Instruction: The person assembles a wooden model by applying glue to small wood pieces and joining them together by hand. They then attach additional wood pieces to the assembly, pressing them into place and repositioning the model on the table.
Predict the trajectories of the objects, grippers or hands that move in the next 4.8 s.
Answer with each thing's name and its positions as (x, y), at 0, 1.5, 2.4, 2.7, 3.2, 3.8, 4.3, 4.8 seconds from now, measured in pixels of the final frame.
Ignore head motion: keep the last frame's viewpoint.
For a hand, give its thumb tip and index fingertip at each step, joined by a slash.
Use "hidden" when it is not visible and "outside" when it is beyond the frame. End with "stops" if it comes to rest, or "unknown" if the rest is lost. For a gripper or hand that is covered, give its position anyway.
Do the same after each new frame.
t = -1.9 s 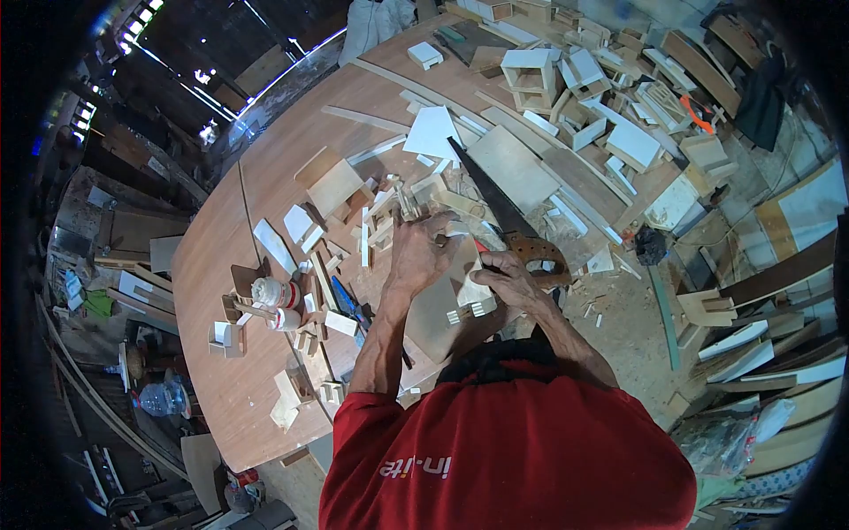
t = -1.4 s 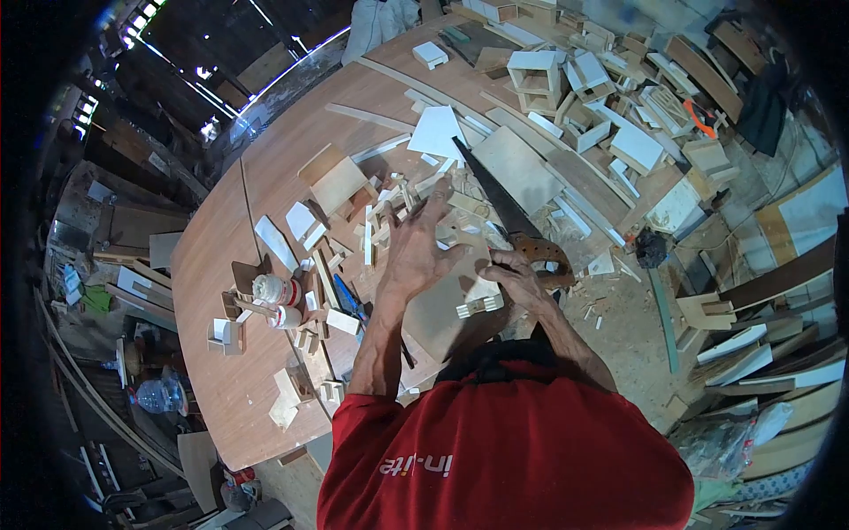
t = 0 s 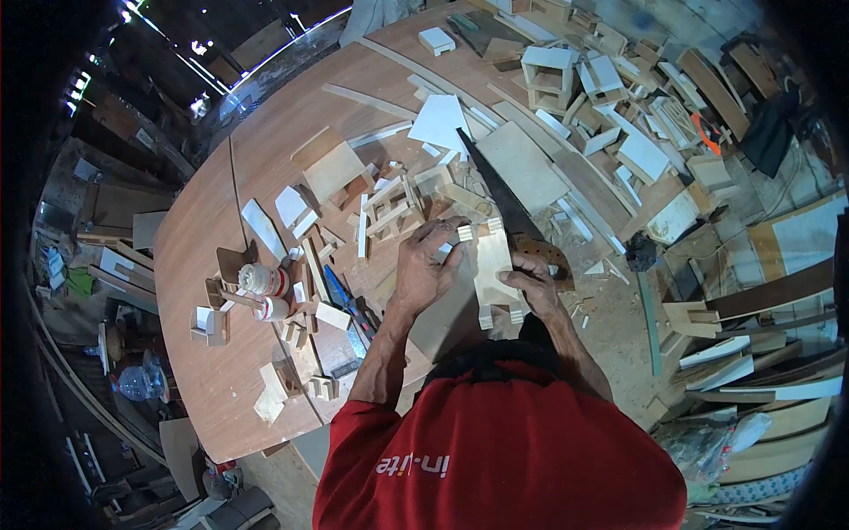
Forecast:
small wooden tray-shaped model with four legs: (492, 269) (492, 255) (495, 245) (495, 246) (493, 238) (492, 236) (492, 235) (498, 239)
left hand: (461, 249)/(461, 228) (448, 252)/(440, 206) (480, 295)/(474, 256) (480, 294)/(471, 255) (484, 291)/(462, 240) (490, 287)/(453, 235) (489, 289)/(453, 234) (482, 293)/(475, 257)
right hand: (502, 276)/(490, 265) (504, 262)/(492, 258) (508, 253)/(499, 249) (508, 253)/(499, 251) (502, 248)/(496, 248) (500, 246)/(490, 246) (498, 246)/(490, 246) (512, 247)/(504, 242)

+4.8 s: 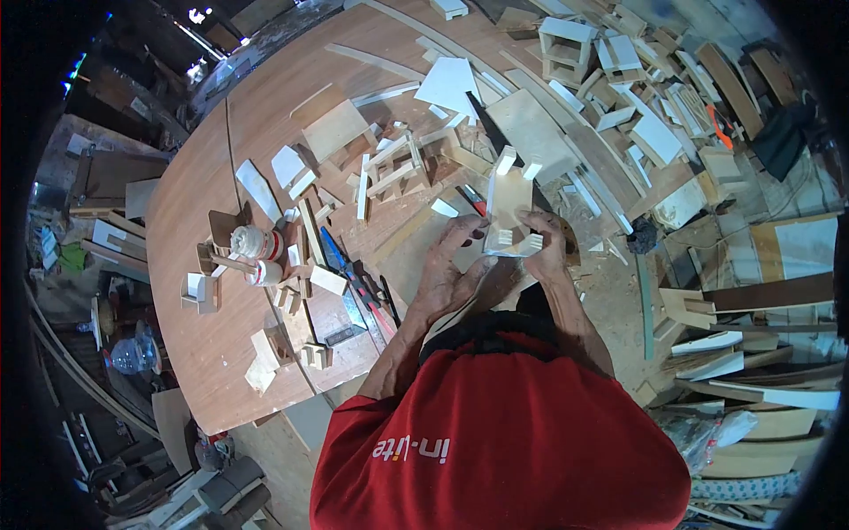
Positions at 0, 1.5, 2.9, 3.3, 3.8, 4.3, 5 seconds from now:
small wooden tray-shaped model with four legs: (511, 205) (509, 196) (508, 197) (508, 207) (498, 221) (489, 233) (484, 232)
left hand: (492, 261)/(486, 223) (482, 243)/(473, 223) (478, 244)/(471, 226) (459, 248)/(448, 214) (477, 220)/(464, 181) (467, 219)/(451, 169) (460, 219)/(449, 166)
right hand: (524, 215)/(515, 209) (514, 215)/(507, 207) (513, 213)/(506, 204) (518, 220)/(509, 208) (512, 233)/(497, 218) (499, 243)/(486, 228) (494, 240)/(482, 229)

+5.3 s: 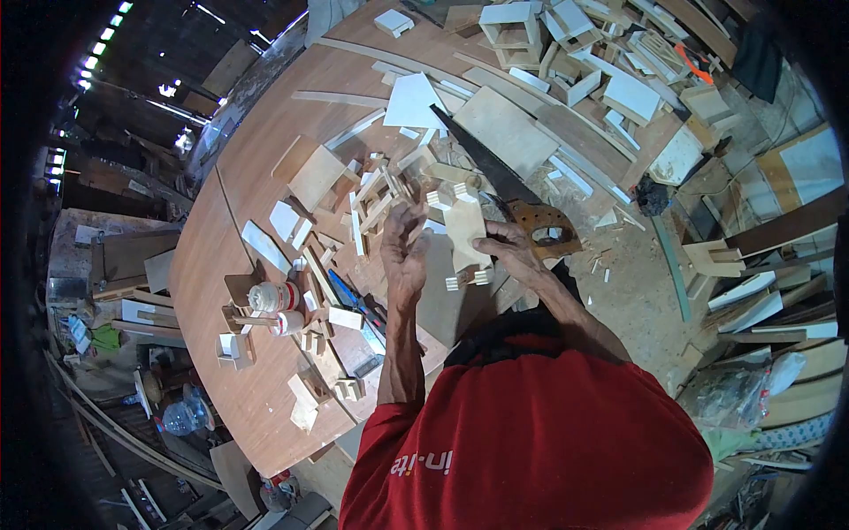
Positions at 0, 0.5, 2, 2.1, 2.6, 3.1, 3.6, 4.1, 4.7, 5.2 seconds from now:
small wooden tray-shaped model with four legs: (463, 232) (459, 234) (376, 206) (361, 200) (316, 175) (308, 170) (302, 170) (291, 167) (297, 169) (299, 169)
left hand: (429, 235)/(410, 202) (442, 240)/(445, 229) (348, 226)/(361, 218) (332, 233)/(346, 225) (316, 234)/(321, 229) (307, 209)/(302, 205) (299, 203)/(298, 198) stops
right hand: (474, 243)/(465, 236) (468, 244)/(471, 237) (388, 209)/(386, 208) (377, 198)/(377, 197) (321, 185)/(324, 180) (311, 177)/(315, 172) (303, 179)/(309, 173) (293, 178)/(301, 174) (302, 180)/(308, 173) (302, 178)/(308, 175)

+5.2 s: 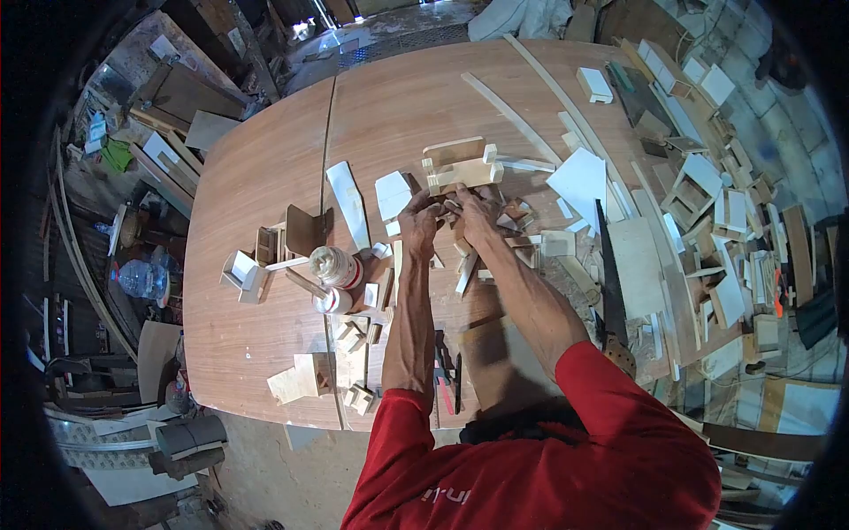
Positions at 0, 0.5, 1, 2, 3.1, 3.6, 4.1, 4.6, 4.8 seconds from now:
left hand: (438, 207)/(436, 190) (438, 210)/(437, 193) (437, 209)/(438, 197) (437, 209)/(436, 198) (432, 220)/(429, 208) (451, 274)/(441, 257) (525, 330)/(519, 315) (556, 346)/(552, 321) (562, 358)/(558, 334)
right hand: (457, 181)/(461, 180) (457, 186)/(460, 183) (457, 190)/(461, 201) (464, 193)/(454, 200) (458, 227)/(450, 234) (501, 307)/(508, 329) (556, 333)/(545, 334) (590, 352)/(582, 349) (588, 363)/(581, 359)

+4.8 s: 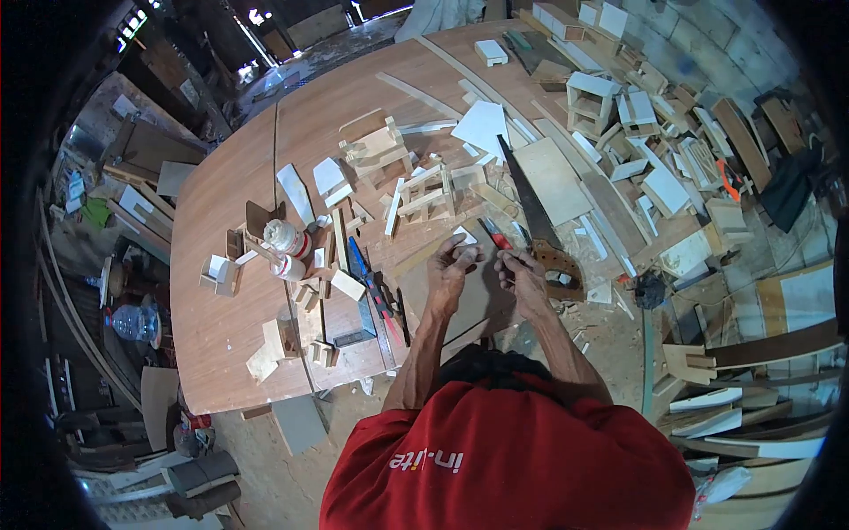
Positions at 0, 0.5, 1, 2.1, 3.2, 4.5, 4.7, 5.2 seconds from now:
small wooden tray-shaped model with four legs: (373, 147) (373, 147) (375, 142) (375, 146) (373, 118) (361, 127) (362, 132) (362, 134)
left hand: (472, 250)/(467, 234) (393, 170)/(387, 159) (378, 141)/(373, 130) (382, 146)/(378, 133) (363, 127)/(367, 118) (356, 182)/(353, 177) (351, 187)/(346, 183) (351, 172)/(343, 170)
right hand: (507, 255)/(500, 254) (523, 258)/(516, 260) (525, 224)/(522, 226) (507, 205)/(504, 205) (384, 104)/(385, 85) (380, 135)/(358, 96) (382, 136)/(358, 103) (381, 139)/(359, 106)

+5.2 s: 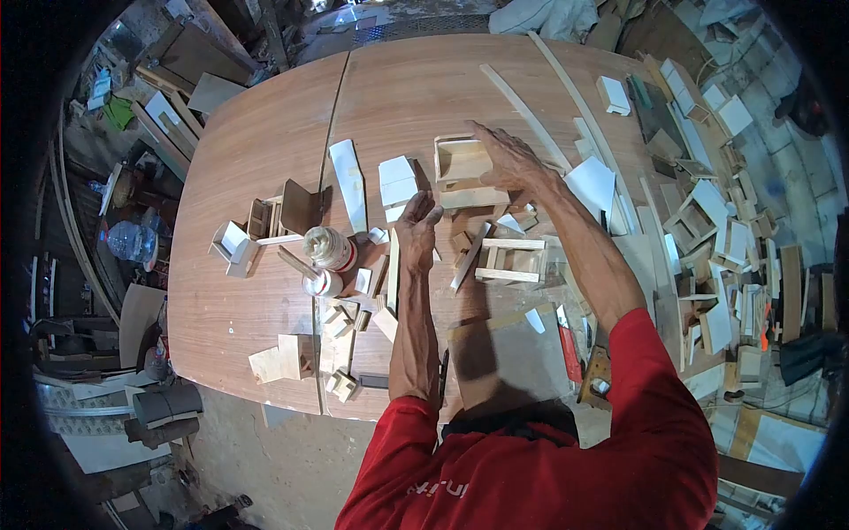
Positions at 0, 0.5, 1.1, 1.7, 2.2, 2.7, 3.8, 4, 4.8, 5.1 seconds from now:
left hand: (438, 206)/(425, 191) (441, 204)/(425, 187) (443, 204)/(429, 178) (421, 176)/(423, 169) (426, 163)/(436, 167) (430, 163)/(440, 173) (422, 168)/(436, 180) (424, 167)/(439, 177) (426, 179)/(434, 170) (430, 179)/(422, 169)
right hand: (489, 179)/(475, 123) (494, 173)/(495, 116) (530, 194)/(541, 163) (521, 186)/(523, 165) (526, 160)/(513, 166) (517, 178)/(515, 168) (527, 169)/(509, 170) (529, 169)/(508, 175) (531, 164)/(531, 156) (519, 171)/(522, 150)

